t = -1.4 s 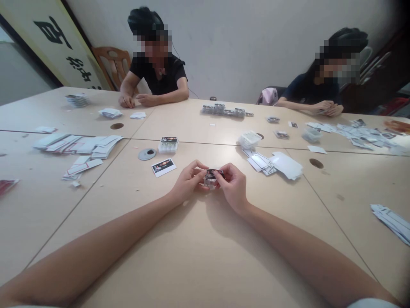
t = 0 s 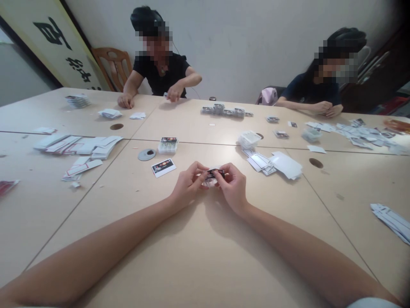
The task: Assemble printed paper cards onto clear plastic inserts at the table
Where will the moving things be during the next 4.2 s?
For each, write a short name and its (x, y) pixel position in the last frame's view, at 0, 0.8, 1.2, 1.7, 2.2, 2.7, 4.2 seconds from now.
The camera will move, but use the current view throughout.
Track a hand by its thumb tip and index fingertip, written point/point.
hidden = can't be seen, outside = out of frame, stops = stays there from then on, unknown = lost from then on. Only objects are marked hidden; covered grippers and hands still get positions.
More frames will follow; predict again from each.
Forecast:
right hand: (215, 172)/(218, 175) (221, 170)/(219, 172) (224, 165)/(226, 169) (221, 169)/(224, 173) (222, 168)/(224, 173) (221, 168)/(224, 173) (224, 164)/(222, 170)

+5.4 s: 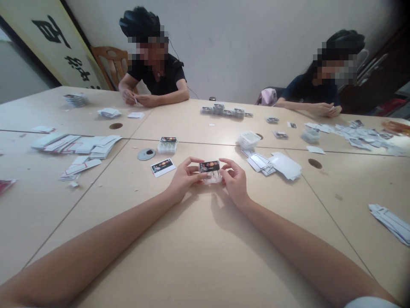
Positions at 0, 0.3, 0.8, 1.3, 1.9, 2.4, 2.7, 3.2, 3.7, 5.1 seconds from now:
clear plastic box: (211, 174) (211, 175) (212, 174) (211, 175) (212, 178) (213, 176) (213, 176) (211, 176) (209, 182) (206, 181)
black printed label card: (209, 166) (210, 167) (210, 167) (210, 168) (212, 170) (212, 170) (212, 171) (212, 171) (208, 178) (206, 177)
left hand: (209, 173)/(204, 163) (209, 173)/(204, 164) (210, 175)/(204, 164) (211, 175)/(204, 165) (213, 178)/(206, 167) (211, 176)/(206, 168) (213, 177)/(208, 169) (212, 177)/(208, 170) (212, 185)/(213, 174) (211, 183)/(212, 172)
right hand: (221, 170)/(219, 161) (224, 170)/(222, 164) (223, 170)/(220, 161) (223, 169)/(218, 162) (222, 166)/(223, 165) (223, 167)/(223, 169) (223, 167)/(223, 169) (225, 167)/(225, 170) (218, 171)/(218, 174) (216, 172)/(218, 176)

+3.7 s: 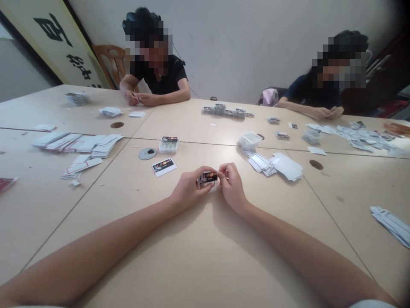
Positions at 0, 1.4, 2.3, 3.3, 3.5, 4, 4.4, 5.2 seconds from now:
left hand: (213, 184)/(214, 173) (212, 183)/(213, 172) (211, 181)/(212, 172) (210, 179)/(212, 170) stops

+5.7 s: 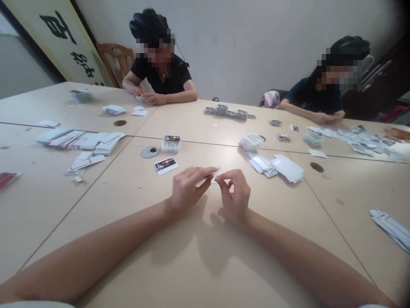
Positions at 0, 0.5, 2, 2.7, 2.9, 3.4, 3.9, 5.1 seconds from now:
left hand: (210, 176)/(216, 171) (211, 178)/(216, 167) (213, 180)/(217, 169) (213, 180)/(216, 171) (214, 180)/(216, 171) (213, 181)/(216, 171) (211, 182)/(215, 171) (213, 184)/(217, 173)
right hand: (222, 178)/(218, 184) (220, 176)/(218, 180) (215, 177)/(218, 187) (214, 180)/(221, 192) (215, 180)/(222, 191) (215, 181)/(222, 193) (214, 183)/(222, 195) (215, 185)/(223, 199)

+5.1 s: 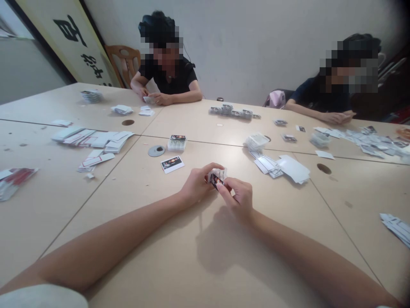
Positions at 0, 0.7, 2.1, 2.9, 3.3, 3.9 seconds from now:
black printed label card: (216, 181) (217, 181) (228, 172) (227, 174) (223, 177) (223, 172)
left hand: (218, 183)/(223, 172) (219, 183)/(223, 173) (224, 182)/(222, 167) (219, 170)/(217, 172) (221, 175)/(218, 176) (219, 171)/(215, 178)
right hand: (221, 184)/(229, 197) (222, 179)/(229, 195) (224, 174)/(231, 184) (224, 174)/(228, 183) (221, 178)/(228, 188) (223, 170)/(238, 177)

